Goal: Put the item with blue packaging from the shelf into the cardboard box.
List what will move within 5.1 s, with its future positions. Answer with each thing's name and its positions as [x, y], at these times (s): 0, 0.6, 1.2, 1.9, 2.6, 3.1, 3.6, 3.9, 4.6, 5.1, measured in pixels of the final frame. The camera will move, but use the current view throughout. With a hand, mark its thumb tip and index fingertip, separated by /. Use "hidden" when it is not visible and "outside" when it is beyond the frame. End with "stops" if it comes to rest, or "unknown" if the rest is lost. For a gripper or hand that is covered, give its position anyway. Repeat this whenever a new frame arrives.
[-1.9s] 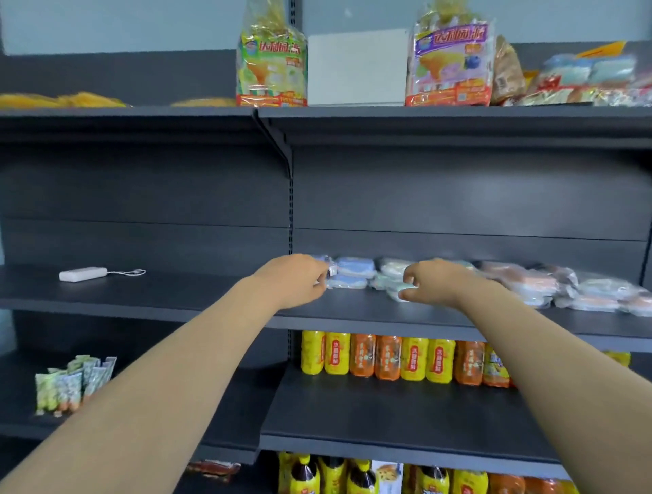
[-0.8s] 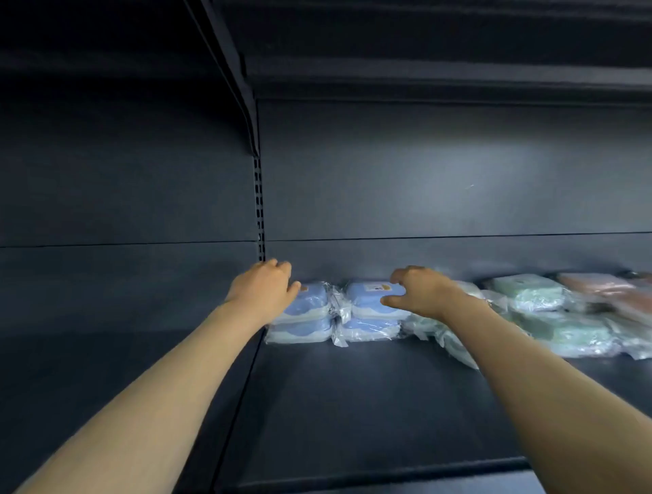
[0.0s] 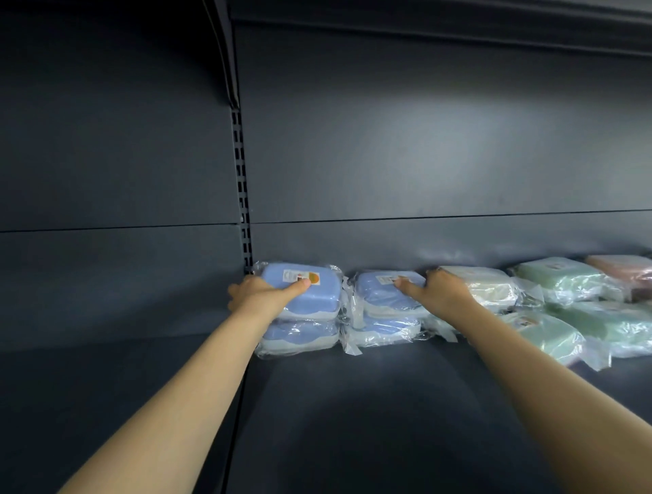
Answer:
blue soap box in plastic wrap: [302, 289] [302, 280] outside outside outside outside outside outside outside outside
blue soap box in plastic wrap: [388, 291] [393, 283] outside outside outside outside outside outside outside outside
left hand: [313, 277]/[266, 287] [308, 274]/[268, 265] outside outside outside outside outside outside outside outside
right hand: [396, 276]/[421, 291] [395, 279]/[433, 269] outside outside outside outside outside outside outside outside

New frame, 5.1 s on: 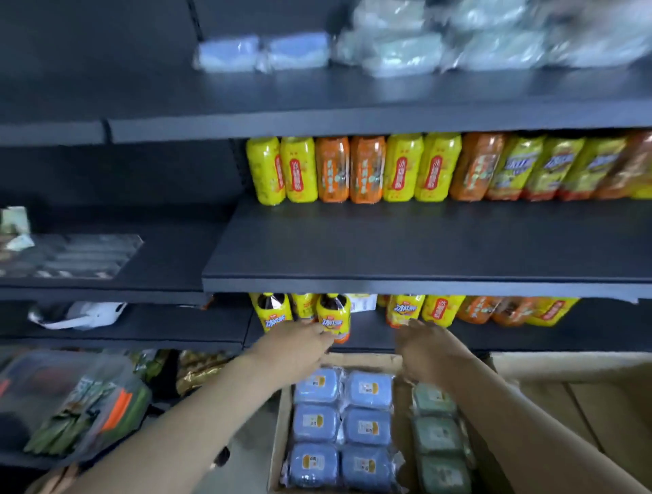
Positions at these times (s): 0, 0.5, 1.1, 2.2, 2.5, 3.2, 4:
blue soap box in plastic wrap: [227, 54] [227, 54] [227, 54] [227, 54] [232, 50] [206, 47] [214, 97]
blue soap box in plastic wrap: [297, 51] [297, 51] [297, 51] [297, 51] [300, 51] [282, 50] [367, 95]
left hand: [326, 345]/[328, 331] [375, 275]/[367, 243] [197, 20]/[205, 17] [221, 27]/[203, 35] [227, 35]/[213, 53] [202, 39]/[191, 45] [198, 79]/[166, 76]
right hand: [412, 364]/[408, 351] [482, 268]/[477, 228] [305, 56]/[327, 30] [294, 26]/[310, 21] [300, 22]/[320, 26] [262, 26]/[315, 28] [355, 89]/[431, 44]

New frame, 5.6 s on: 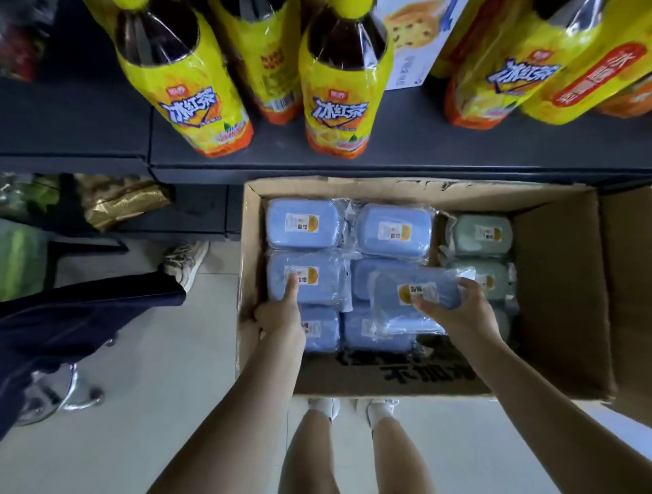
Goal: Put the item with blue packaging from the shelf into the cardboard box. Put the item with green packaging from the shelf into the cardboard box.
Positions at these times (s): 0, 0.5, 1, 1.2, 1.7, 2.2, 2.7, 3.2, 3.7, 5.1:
blue soap box in plastic wrap: [416, 298] [388, 279] [387, 283] stops
right hand: [413, 300]/[448, 280] [373, 281]/[411, 270] [380, 292]/[422, 267] [418, 322]/[433, 280] outside unknown

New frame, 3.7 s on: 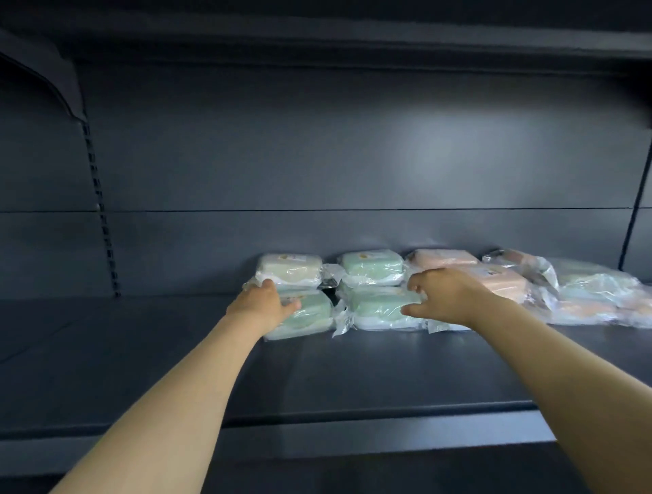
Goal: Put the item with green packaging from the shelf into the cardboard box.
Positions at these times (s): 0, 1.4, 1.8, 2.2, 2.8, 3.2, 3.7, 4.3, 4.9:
green soap box in plastic wrap: [304, 314] [265, 341] [225, 404] outside outside outside outside outside outside
green soap box in plastic wrap: [382, 308] [365, 326] [378, 386] outside outside outside outside outside outside
left hand: [301, 302]/[268, 293] [263, 346]/[229, 312] [209, 433]/[162, 355] outside outside outside outside outside outside
right hand: [400, 305]/[406, 287] [357, 331]/[395, 298] [360, 413]/[431, 328] outside outside outside outside outside outside

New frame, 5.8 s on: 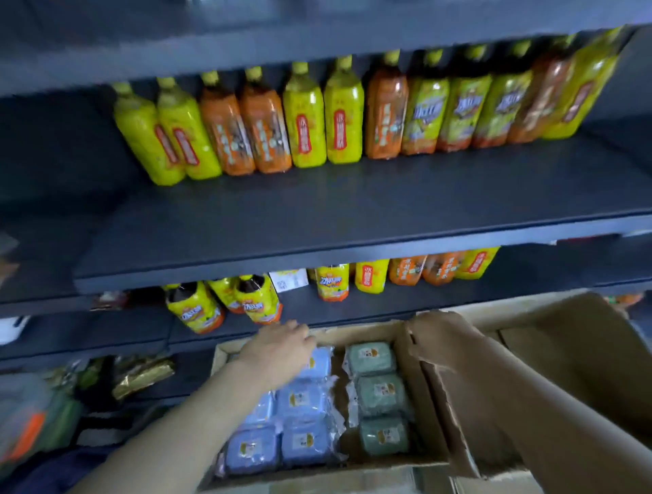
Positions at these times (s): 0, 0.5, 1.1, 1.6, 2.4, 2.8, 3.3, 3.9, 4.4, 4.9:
beige soap box in plastic wrap: outside outside outside outside outside outside outside outside outside [27, 31]
left hand: [303, 346]/[306, 335] [381, 181]/[338, 117] unknown
right hand: [414, 339]/[413, 330] outside/[643, 54] unknown

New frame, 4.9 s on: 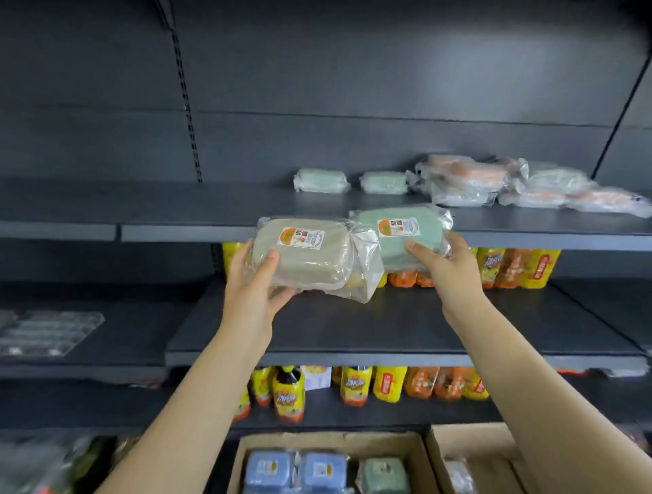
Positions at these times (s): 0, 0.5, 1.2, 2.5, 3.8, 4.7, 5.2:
beige soap box in plastic wrap: [304, 253] [306, 475] outside [432, 470] outside outside outside
green soap box in plastic wrap: [400, 236] [414, 467] outside outside outside outside hidden
left hand: [276, 253]/[262, 235] [281, 482]/[266, 459] [312, 493]/[301, 487] [434, 481]/[414, 473] [448, 481]/[435, 471] [430, 460]/[422, 451] [373, 350]/[361, 333]
right hand: [404, 242]/[423, 229] [418, 471]/[444, 454] outside [456, 455]/[452, 466] outside [500, 461]/[494, 449] [450, 384]/[446, 358]

